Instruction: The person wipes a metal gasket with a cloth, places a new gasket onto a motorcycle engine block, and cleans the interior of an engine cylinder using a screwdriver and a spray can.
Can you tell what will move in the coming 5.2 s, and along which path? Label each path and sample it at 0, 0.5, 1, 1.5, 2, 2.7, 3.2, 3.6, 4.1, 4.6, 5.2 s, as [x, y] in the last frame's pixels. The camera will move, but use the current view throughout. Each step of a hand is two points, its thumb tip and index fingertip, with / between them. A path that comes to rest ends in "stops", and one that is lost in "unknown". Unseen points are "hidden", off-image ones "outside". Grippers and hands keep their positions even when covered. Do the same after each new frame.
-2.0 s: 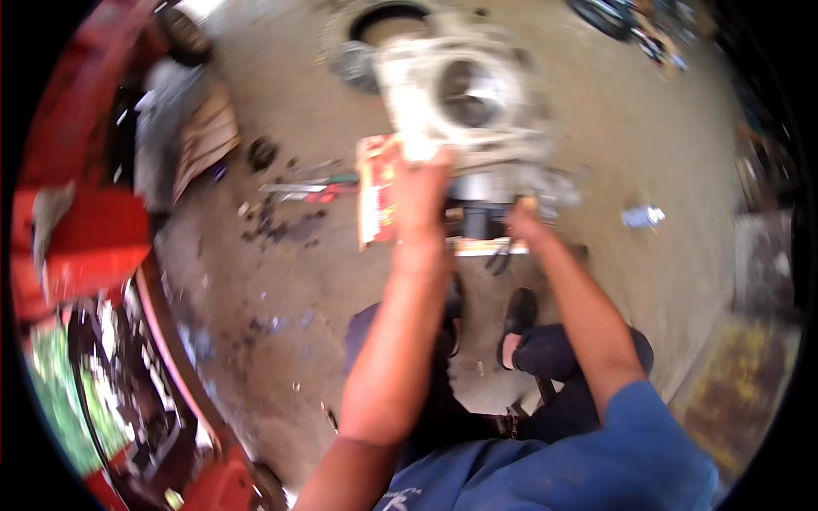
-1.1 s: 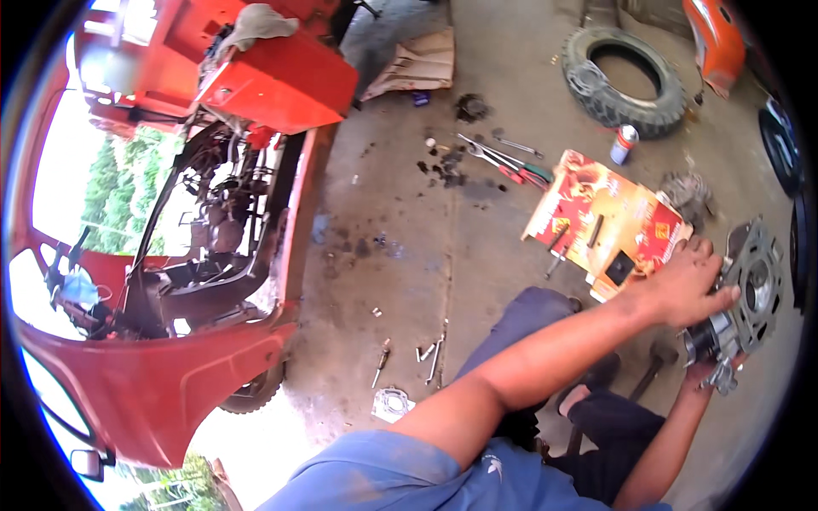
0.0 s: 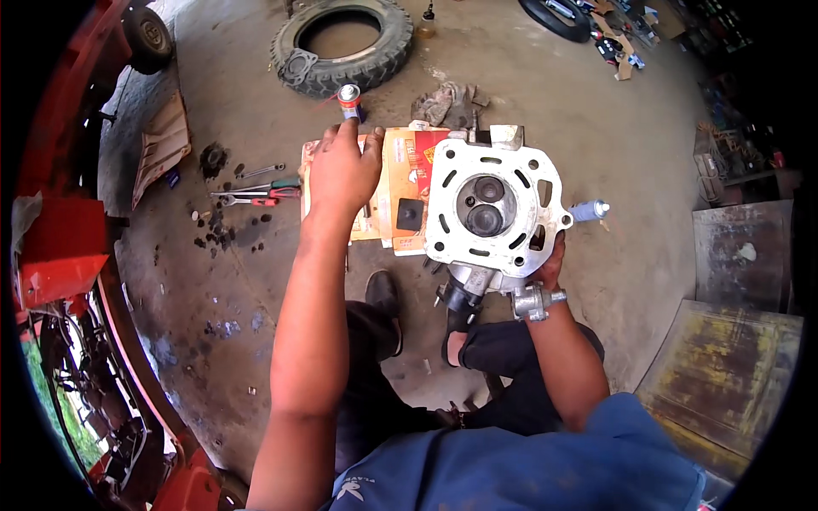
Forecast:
silver engine cylinder head: [492, 215] [468, 209] [428, 172] stops
metal head gasket: [298, 64] [298, 64] [298, 64] [298, 64] [298, 64] [298, 64] [298, 64] [298, 64] [286, 65] [128, 138] [139, 119]
left hand: [378, 132]/[354, 122] [485, 281]/[484, 269] [454, 279]/[454, 267] [382, 234]/[379, 229] [189, 371]/[186, 364] [166, 330]/[155, 313] [218, 304]/[207, 280] [234, 305]/[221, 277] [228, 306]/[214, 276] [192, 256]/[188, 249] [164, 203]/[179, 188]
right hand: [566, 224]/[518, 193] [499, 209]/[478, 212] [441, 167]/[440, 168] [461, 182]/[469, 168] [542, 228]/[537, 236] [327, 94]/[329, 98] [314, 79]/[314, 85] [314, 90]/[315, 93] [313, 75]/[313, 81] [225, 90]/[236, 99] [201, 164]/[200, 174]

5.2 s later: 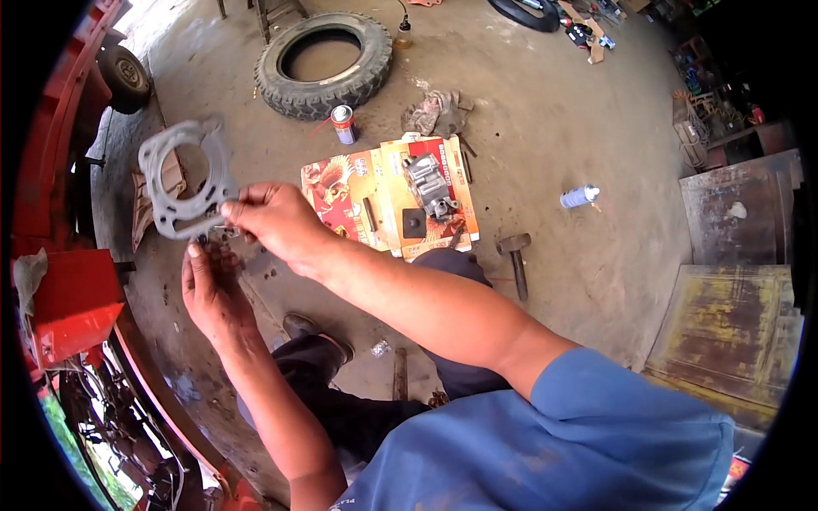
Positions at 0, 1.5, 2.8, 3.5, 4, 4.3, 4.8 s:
metal head gasket: [188, 179] [122, 344] [135, 346] [155, 306] [178, 226] [165, 224] [145, 244]
dirty grey cloth: [437, 112] [72, 228] [198, 245] [218, 250] [241, 219] [221, 234] [226, 238]
left hand: [191, 249]/[202, 232] [182, 333]/[182, 324] [177, 340]/[181, 332] [269, 294]/[252, 262] [200, 290]/[194, 292] [146, 313]/[159, 293] [174, 258]/[193, 247]
right hand: [225, 208]/[226, 218] [198, 23]/[178, 14] [199, 220]/[189, 192] [215, 221]/[203, 191] [243, 179]/[233, 148] [233, 185]/[222, 154] [239, 201]/[223, 173]

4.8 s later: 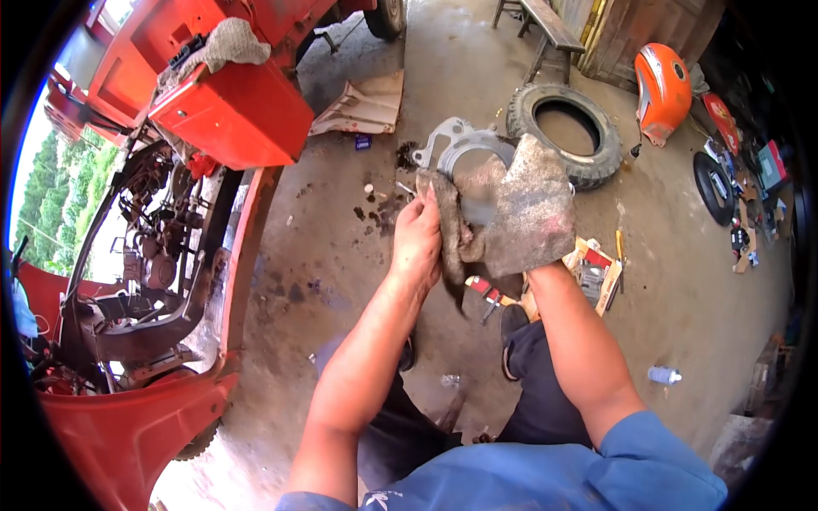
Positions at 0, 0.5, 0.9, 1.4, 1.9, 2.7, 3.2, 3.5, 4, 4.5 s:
metal head gasket: [465, 160] [474, 169] [470, 163] [447, 151] [445, 163] [449, 168] [466, 182] [462, 184] [443, 177] [434, 173]
dirty grey cloth: [505, 217] [512, 209] [500, 213] [493, 208] [489, 224] [493, 221] [496, 233] [491, 233] [484, 227] [476, 226]
left hand: [433, 186]/[451, 193] [433, 177]/[445, 185] [461, 207]/[457, 190] [436, 185]/[438, 178] [405, 176]/[424, 175] [405, 185]/[429, 181] [418, 189]/[441, 182] [414, 189]/[436, 178] [421, 188]/[431, 187] [413, 179]/[420, 203]
right hand: [501, 195]/[508, 166] [504, 185]/[507, 155] [498, 183]/[499, 153] [484, 180]/[478, 134] [486, 187]/[477, 159] [503, 188]/[491, 162] [510, 181]/[490, 164] [520, 178]/[489, 167] [490, 204]/[486, 179] [468, 199]/[464, 177]

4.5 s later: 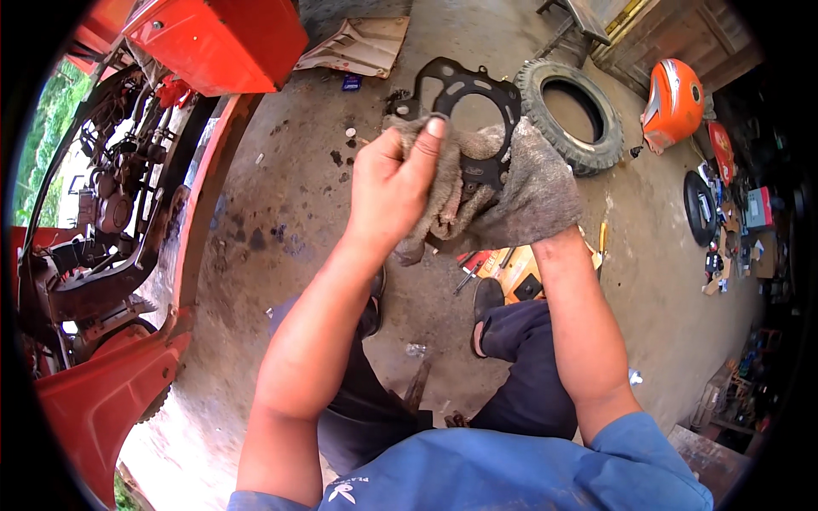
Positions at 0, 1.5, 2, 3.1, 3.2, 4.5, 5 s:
metal head gasket: [467, 121] [354, 75] [537, 83] [609, 161] [609, 161] hidden hidden
dirty grey cloth: [498, 194] [402, 167] [392, 205] [477, 216] [485, 218] [444, 188] [502, 183]
left hand: [440, 124]/[438, 154] [298, 110]/[310, 92] [340, 108]/[357, 115] [470, 174]/[479, 175] [471, 175]/[480, 176] [349, 200]/[346, 179] [293, 466]/[296, 465]
right hand: [489, 161]/[488, 135] [463, 210]/[465, 199] [543, 110]/[532, 115] [542, 189]/[536, 182] [531, 195]/[525, 178] [473, 132]/[477, 117] [539, 126]/[526, 123]

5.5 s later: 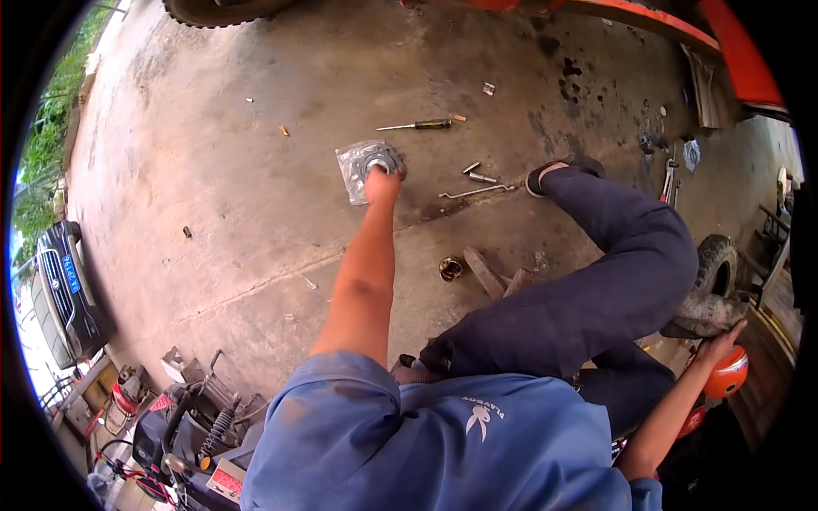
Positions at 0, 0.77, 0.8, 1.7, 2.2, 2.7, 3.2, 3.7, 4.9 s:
metal head gasket: [381, 162] [362, 175] [361, 175] [369, 179] [365, 179] [373, 199] [384, 202] [434, 142] [698, 201]
dirty grey cloth: [706, 316] [711, 312] [711, 312] [707, 310] [707, 316] [687, 338] [693, 331] [641, 310] [686, 285]
clear plastic bag: [360, 171] [355, 170] [355, 170] [358, 173] [373, 186] [402, 190] [397, 206] [486, 72] hidden
left hand: [398, 171]/[380, 173] [384, 162]/[363, 166] [383, 163]/[362, 168] [385, 164]/[349, 180] [375, 179]/[350, 190] [352, 184]/[357, 186] [377, 169]/[371, 169] [476, 98]/[462, 104] [758, 200]/[744, 215]
right hand: [744, 321]/[736, 308] [729, 312]/[721, 306] [729, 312]/[720, 305] [715, 315]/[705, 304] [721, 318]/[712, 309] [709, 338]/[702, 328] [703, 331]/[698, 324] [677, 314]/[669, 312] [706, 320]/[704, 322]

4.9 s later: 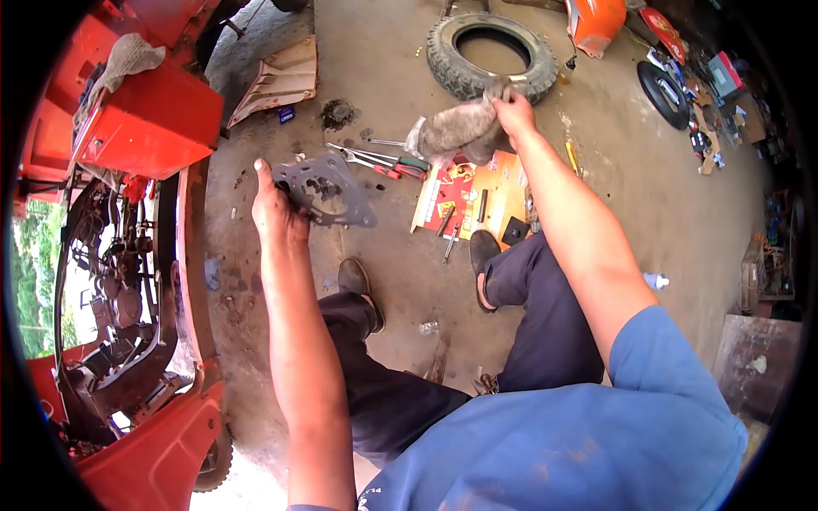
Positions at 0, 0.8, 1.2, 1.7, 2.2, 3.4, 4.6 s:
metal head gasket: [325, 193] [364, 124] [351, 110] [366, 127] [360, 123] [355, 128] [191, 321]
dirty grey cloth: [460, 130] [388, 126] stops
left hand: [259, 156]/[291, 159] [305, 147]/[320, 143] [305, 147]/[315, 137] [312, 144]/[326, 139] [316, 142]/[327, 137] [330, 140]/[334, 133] [190, 353]/[200, 337]
right hand: [493, 97]/[502, 92] [407, 87]/[400, 100] [407, 75]/[401, 91] [420, 65]/[406, 90] [413, 73]/[402, 96] [396, 102]/[392, 112] [571, 121]/[546, 121]

